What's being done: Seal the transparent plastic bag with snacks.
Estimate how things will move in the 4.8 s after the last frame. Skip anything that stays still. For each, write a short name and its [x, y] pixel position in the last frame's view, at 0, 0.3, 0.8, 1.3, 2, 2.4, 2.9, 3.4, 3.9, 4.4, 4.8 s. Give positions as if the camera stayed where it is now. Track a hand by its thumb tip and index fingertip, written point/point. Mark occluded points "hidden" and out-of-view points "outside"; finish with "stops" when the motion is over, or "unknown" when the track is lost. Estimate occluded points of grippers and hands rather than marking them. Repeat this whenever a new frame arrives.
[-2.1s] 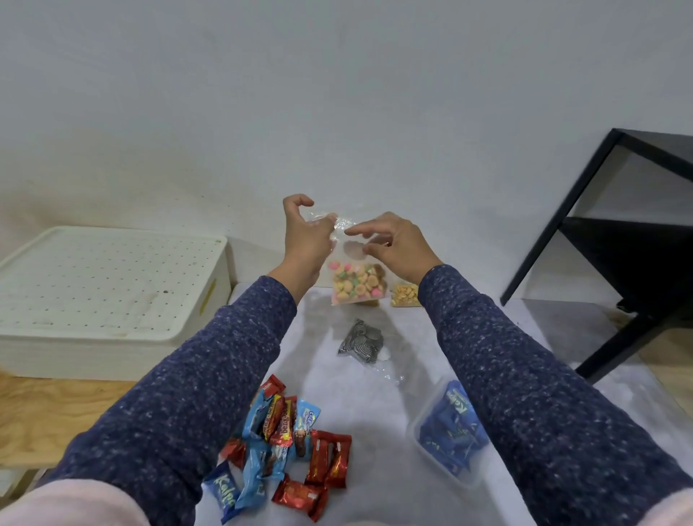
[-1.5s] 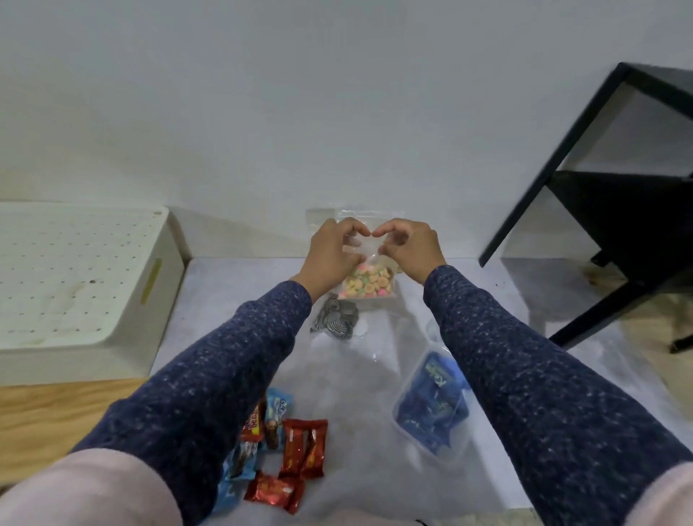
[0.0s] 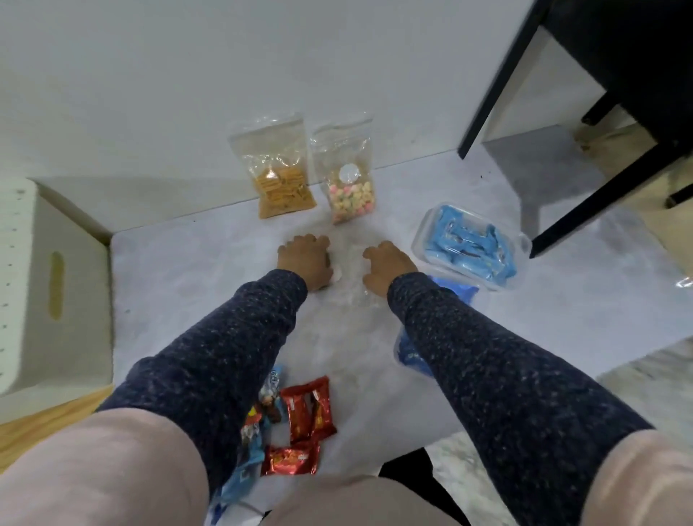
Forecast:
clear bag of dark striped cookies: [338, 277] [309, 308] [275, 289] [234, 220] [238, 217] [245, 243] [246, 247] [240, 259] [222, 260] [181, 273] [203, 267]
left hand: [328, 264]/[324, 242] [308, 295]/[293, 274] [271, 264]/[269, 256] [174, 172]/[186, 174] [151, 154]/[166, 155] [189, 143]/[168, 159] [202, 154]/[177, 168] [182, 155]/[171, 166] [144, 149]/[152, 184] [136, 167]/[105, 167] [159, 187]/[93, 158]
right hand: [368, 274]/[367, 252] [354, 295]/[350, 266] [306, 234]/[305, 227] [284, 142]/[276, 145] [253, 133]/[250, 131] [231, 147]/[234, 136] [217, 162]/[228, 134] [215, 166]/[193, 155] [204, 171]/[181, 178] [178, 179]/[147, 163] [235, 215]/[201, 212]

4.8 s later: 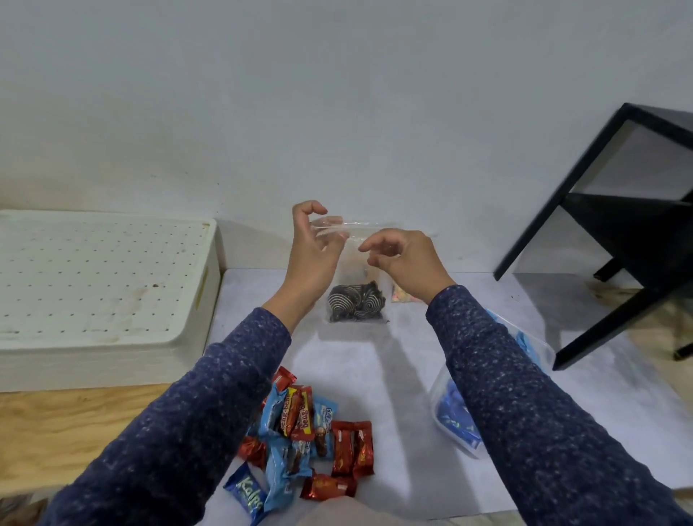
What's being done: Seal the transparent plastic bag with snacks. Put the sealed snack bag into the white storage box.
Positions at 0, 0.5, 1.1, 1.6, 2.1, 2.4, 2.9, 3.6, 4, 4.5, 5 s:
clear bag of dark striped cookies: [356, 280] [361, 282] [371, 275] [369, 262] stops
white perforated box lid: [87, 278] [87, 278] [87, 278] [87, 278] [87, 278] [87, 278] [89, 274] [74, 264] [36, 270] outside outside
left hand: [344, 233]/[327, 211] [350, 275]/[359, 253] [359, 267]/[356, 245] [322, 269]/[295, 261] [150, 347]/[97, 381] [77, 385]/[17, 412] [120, 327]/[65, 328] [103, 301]/[49, 303] [63, 327]/outside outside outside
right hand: [371, 260]/[361, 251] [377, 266]/[369, 262] [388, 253]/[375, 252] [386, 259]/[393, 253] [277, 306]/[292, 273] [208, 320]/[219, 288] [169, 307]/[184, 271] [146, 291]/[162, 245] [99, 307]/[112, 257] outside outside

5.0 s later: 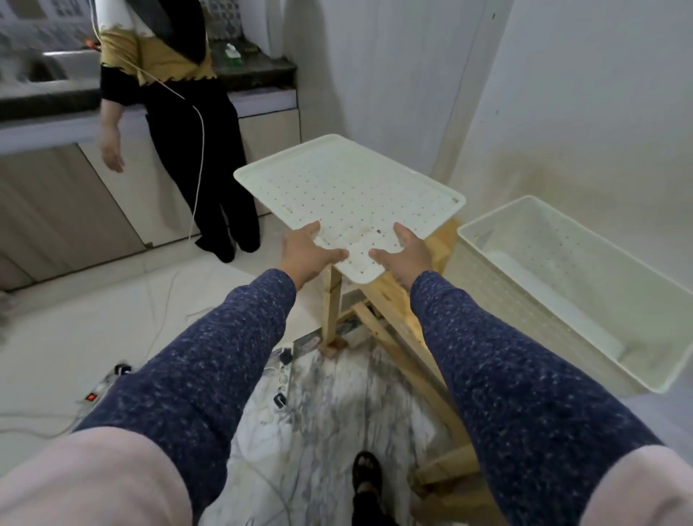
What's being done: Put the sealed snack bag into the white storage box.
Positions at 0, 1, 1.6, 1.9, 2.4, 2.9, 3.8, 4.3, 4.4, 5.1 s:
white perforated box lid: [350, 201] [390, 238] [385, 231] stops
left hand: [349, 252]/[314, 225] [382, 264]/[369, 251] [362, 242]/[350, 236] [369, 229]/[356, 218] [483, 269]/[467, 243] outside outside outside outside outside
right hand: [370, 250]/[396, 224] [409, 268]/[424, 256] [398, 259]/[413, 246] [404, 259]/[430, 247] [531, 317]/[567, 310] outside outside outside outside outside

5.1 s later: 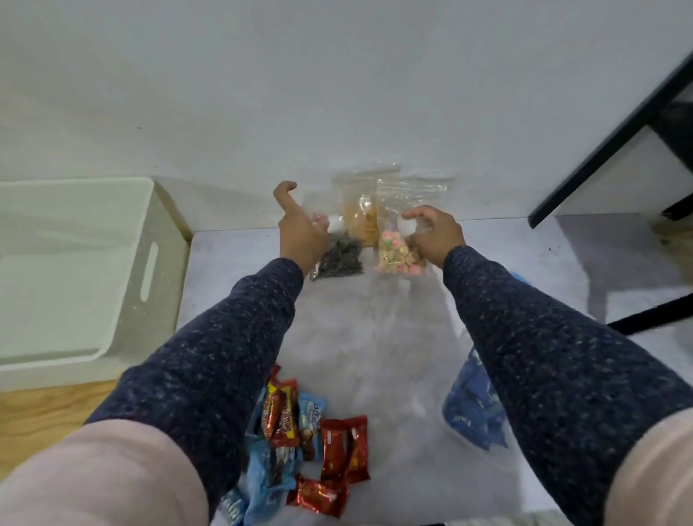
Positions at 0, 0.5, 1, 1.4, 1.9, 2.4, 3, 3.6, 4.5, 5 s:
clear bag of pastel-colored snacks: [404, 233] [270, 229] [70, 191] [51, 217] [125, 241] [135, 251] stops
clear bag of dark striped cookies: [335, 239] [177, 227] outside outside [86, 253] [86, 259] stops
clear bag of orange snack sticks: [364, 212] [364, 212] [364, 212] [364, 212] [364, 212] [364, 212] [364, 212] [364, 212] [373, 220] [349, 235]
clear bag of small yellow crackers: hidden [414, 215] [414, 215] [414, 215] [414, 215] [414, 215] [414, 215] [414, 215] [413, 222] [396, 236]
left hand: [317, 223]/[297, 189] [157, 210]/[130, 149] outside outside [58, 239]/[50, 213] [27, 223]/[27, 201] [84, 224]/[61, 185] [273, 229]/[260, 194] [371, 238]/[363, 200] [355, 247]/[348, 220]
right hand: [414, 241]/[401, 218] [278, 237]/[262, 204] [89, 195]/[51, 164] [62, 213]/[37, 194] [130, 240]/[117, 226] [85, 218]/[111, 193] [163, 238]/[208, 204] [353, 253]/[383, 235] [416, 230]/[417, 210] [403, 237]/[395, 215]

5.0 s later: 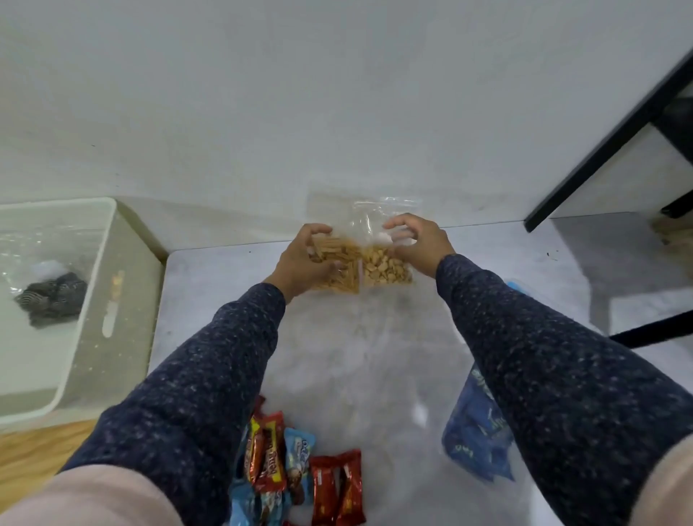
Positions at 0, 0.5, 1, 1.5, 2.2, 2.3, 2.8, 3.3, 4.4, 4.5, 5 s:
clear bag of orange snack sticks: [334, 253] [147, 252] outside outside [28, 308] [27, 309] [33, 321] stops
clear bag of small yellow crackers: [386, 249] [217, 262] outside outside [69, 310] [60, 311] [74, 318] stops
clear container of light blue packets: [515, 289] [515, 289] [515, 289] [515, 289] [515, 289] [515, 289] [515, 289] [515, 289] [515, 289] [512, 313] [492, 318]
left hand: [340, 264]/[332, 234] [151, 281]/[124, 233] outside outside [20, 318]/[11, 298] [19, 310]/[14, 293] outside outside [502, 366]/[493, 322] [516, 363]/[503, 325] [515, 331]/[503, 293]
right hand: [392, 252]/[382, 228] [244, 254]/[216, 231] outside [7, 298]/outside [78, 291]/[99, 271] [63, 289]/[95, 268] [3, 255]/[51, 225] [106, 265]/[151, 213] [578, 399]/[592, 364] [579, 384]/[583, 348] [547, 344]/[533, 306]

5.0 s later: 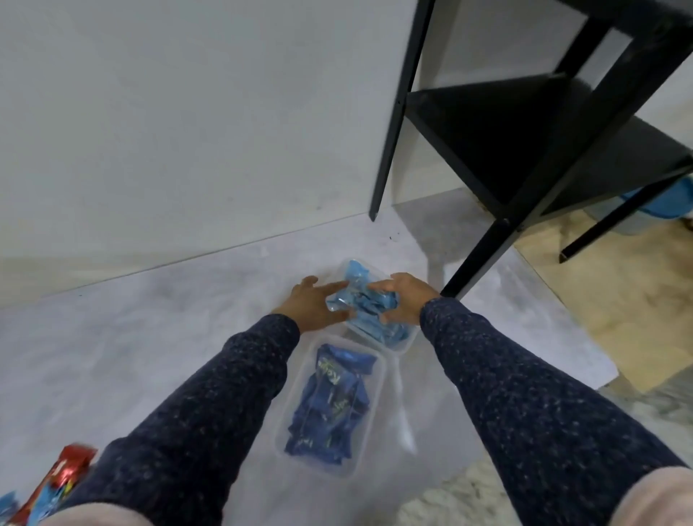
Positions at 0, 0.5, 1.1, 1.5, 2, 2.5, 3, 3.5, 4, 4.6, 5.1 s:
clear container of light blue packets: [368, 306] [367, 298] [358, 325] [345, 377] [324, 369] outside hidden outside outside outside outside
clear container of dark blue packets: [330, 403] [330, 403] [330, 403] [325, 436] [312, 423] [45, 416] outside outside outside outside hidden
left hand: [350, 314]/[344, 281] [364, 311]/[348, 264] [334, 357]/[340, 298] [314, 453]/[319, 361] [299, 447]/[295, 352] outside unknown
right hand: [380, 319]/[369, 286] [365, 301]/[379, 258] [364, 350]/[390, 300] [343, 440]/[379, 369] [324, 440]/[352, 350] outside unknown

